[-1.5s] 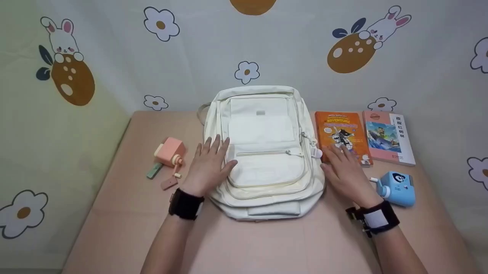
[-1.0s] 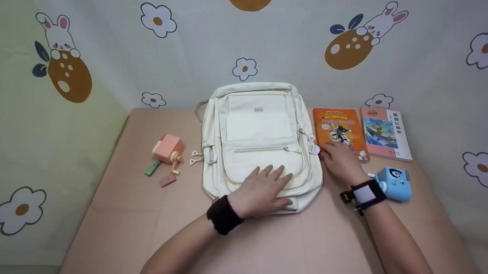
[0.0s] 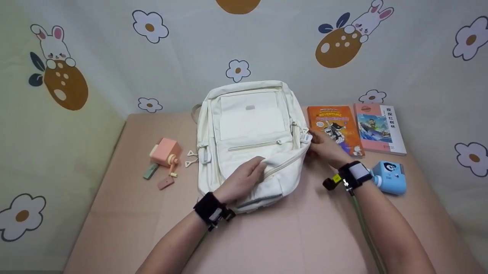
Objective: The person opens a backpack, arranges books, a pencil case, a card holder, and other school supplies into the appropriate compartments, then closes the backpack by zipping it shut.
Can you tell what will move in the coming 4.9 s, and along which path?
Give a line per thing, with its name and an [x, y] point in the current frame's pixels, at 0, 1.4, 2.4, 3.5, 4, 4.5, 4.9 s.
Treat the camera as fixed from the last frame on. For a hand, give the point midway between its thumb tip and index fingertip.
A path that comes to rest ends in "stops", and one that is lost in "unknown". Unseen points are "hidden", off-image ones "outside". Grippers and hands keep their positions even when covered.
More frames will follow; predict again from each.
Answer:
left hand: [264, 170] [277, 180] [262, 182] [190, 164] [189, 177] stops
right hand: [301, 138] [305, 137] [253, 156] [207, 164] [208, 166] [211, 178] [219, 197]

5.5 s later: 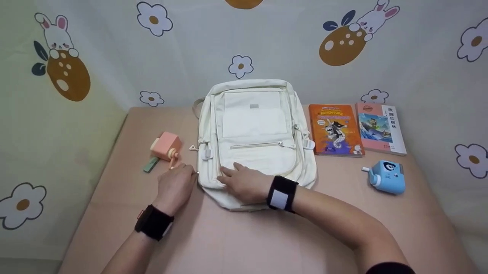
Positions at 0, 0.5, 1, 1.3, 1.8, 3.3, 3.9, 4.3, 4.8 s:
left hand: [191, 179] [194, 183] [193, 183] [192, 184] [194, 192] [204, 195] [223, 194] [227, 193] [228, 193]
right hand: [218, 185] [218, 186] [225, 191] [223, 189] [223, 184] [262, 183] [261, 179] [267, 179] [292, 182]

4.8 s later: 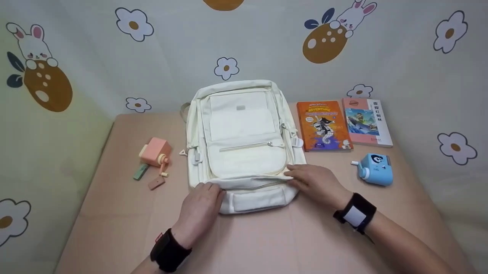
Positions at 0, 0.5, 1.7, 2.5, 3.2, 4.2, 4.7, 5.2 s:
left hand: [219, 196] [223, 196] [250, 198] [214, 191] [214, 188] [228, 190] [252, 188] [250, 185]
right hand: [283, 180] [281, 177] [277, 181] [275, 180] [257, 208] [278, 194] [273, 194] [285, 192]

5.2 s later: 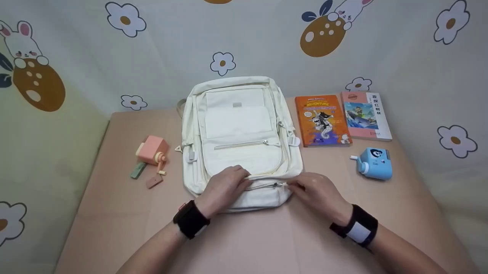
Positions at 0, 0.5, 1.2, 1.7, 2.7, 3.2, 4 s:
left hand: [248, 183] [248, 184] [272, 185] [269, 186] [272, 189] [277, 186] [273, 182]
right hand: [284, 189] [304, 182] [296, 184] [297, 184] [303, 169] [303, 169] [298, 150]

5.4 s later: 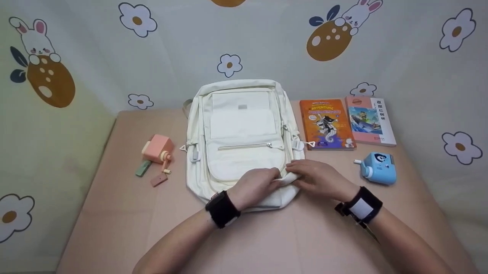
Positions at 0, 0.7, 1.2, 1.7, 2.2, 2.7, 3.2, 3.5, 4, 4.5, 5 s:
left hand: [278, 185] [225, 182] [211, 156] [213, 138] [212, 133] [213, 136] stops
right hand: [287, 179] [288, 167] [297, 140] [305, 125] [315, 120] [332, 140] [330, 140] [330, 143] [325, 138] stops

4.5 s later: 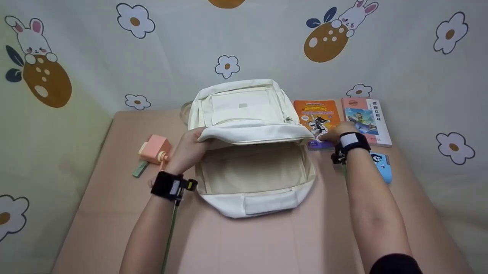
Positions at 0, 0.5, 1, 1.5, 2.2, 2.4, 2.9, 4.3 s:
orange cartoon book: [319, 124] [320, 124] [317, 118] [331, 121] [346, 146] [353, 156] [341, 181] [250, 154]
right hand: [325, 139] [324, 139] [327, 127] [347, 126] [374, 148] [383, 156] [368, 171] [266, 153]

